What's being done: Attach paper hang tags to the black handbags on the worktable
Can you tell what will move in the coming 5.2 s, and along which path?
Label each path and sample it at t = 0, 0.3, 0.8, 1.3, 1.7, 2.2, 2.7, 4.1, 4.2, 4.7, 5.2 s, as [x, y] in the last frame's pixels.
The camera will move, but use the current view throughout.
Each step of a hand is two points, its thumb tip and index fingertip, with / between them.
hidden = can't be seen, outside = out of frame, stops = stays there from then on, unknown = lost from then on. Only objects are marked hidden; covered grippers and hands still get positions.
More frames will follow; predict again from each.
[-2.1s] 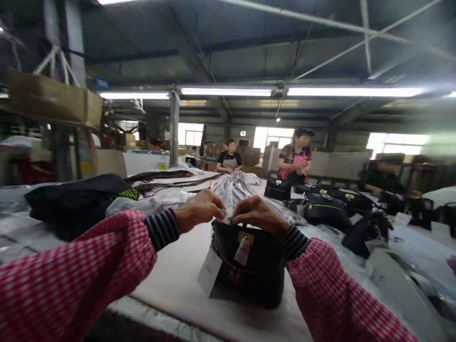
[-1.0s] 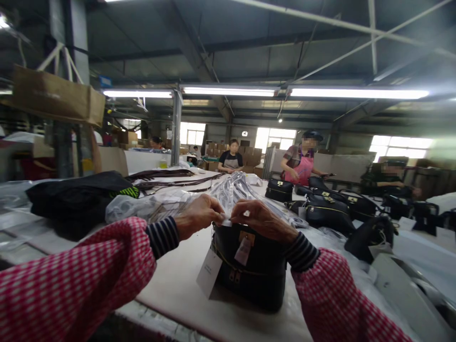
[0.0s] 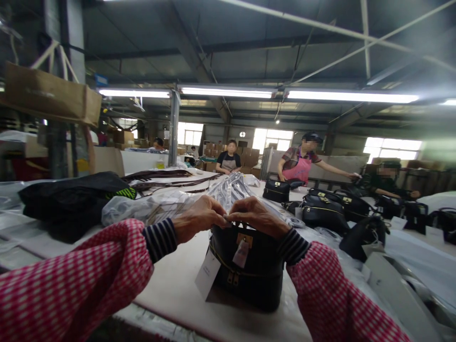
left hand: [229, 224]/[230, 223] [230, 222]/[229, 223] [229, 219]/[230, 225] [229, 220]/[231, 225] [230, 217]/[228, 218] [231, 219]/[228, 217] [231, 214]/[232, 217] [224, 218]/[226, 217] [224, 219]/[226, 217] [228, 225]/[228, 220] [229, 220]/[228, 220]
right hand: [226, 217]/[229, 223] [234, 224]/[230, 222] [238, 222]/[230, 220] [233, 220]/[231, 220] [238, 223]/[233, 223] [236, 222]/[233, 223] [234, 221]/[232, 223] [222, 222]/[226, 225] stops

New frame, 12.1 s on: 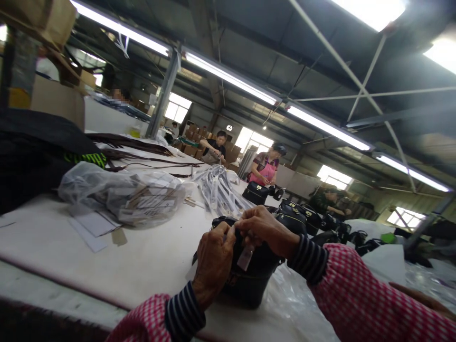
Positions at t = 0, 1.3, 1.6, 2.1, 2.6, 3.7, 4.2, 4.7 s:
left hand: [233, 227]/[232, 242] [243, 223]/[230, 236] [242, 227]/[230, 226] unknown
right hand: [235, 225]/[241, 229] [237, 225]/[236, 230] [235, 227]/[234, 226] [234, 222]/[235, 214] [236, 228]/[239, 227] [239, 222]/[234, 227] [262, 229]/[262, 209] [285, 241]/[275, 231]

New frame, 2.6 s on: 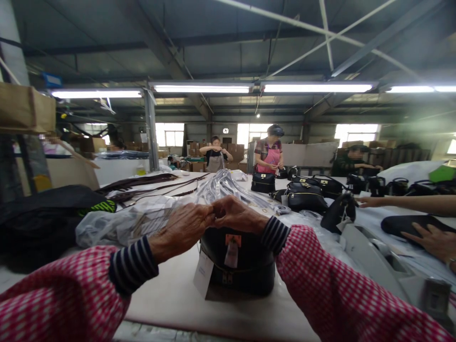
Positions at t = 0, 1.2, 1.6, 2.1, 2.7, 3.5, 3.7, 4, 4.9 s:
small white paper wrap: hidden hidden hidden hidden [222, 326] [216, 297] [216, 293] [216, 289] [214, 278]
right hand: [213, 224]/[216, 222] [219, 218]/[217, 225] [240, 217]/[235, 198] [265, 221]/[259, 214] [220, 337]/[226, 341] [234, 280]/[226, 276] [224, 275]/[222, 276] [224, 285]/[220, 289] [224, 264]/[219, 271]

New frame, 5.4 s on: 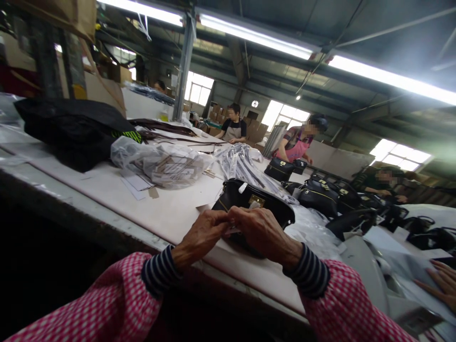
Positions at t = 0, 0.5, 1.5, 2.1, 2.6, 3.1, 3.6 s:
small white paper wrap: [234, 230] [234, 226] [237, 225] [240, 222] hidden hidden hidden
right hand: [237, 224]/[234, 224] [242, 226]/[236, 226] [245, 224]/[242, 232] [246, 224]/[243, 231] [243, 223]/[243, 230] [246, 225]/[242, 230] [247, 228]/[245, 235]

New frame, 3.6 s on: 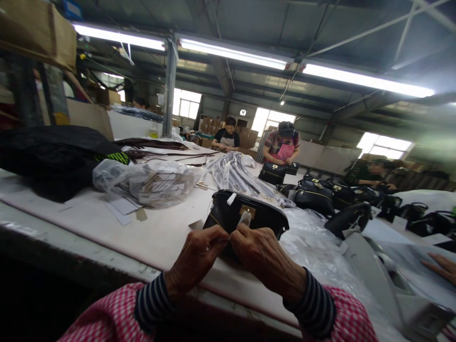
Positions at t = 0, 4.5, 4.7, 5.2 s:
left hand: [226, 240]/[228, 246] [232, 243]/[227, 263] [225, 239]/[222, 257] [221, 243]/[222, 255]
right hand: [241, 243]/[239, 250] [270, 273]/[273, 283] [238, 250]/[240, 262] [226, 237]/[230, 248]

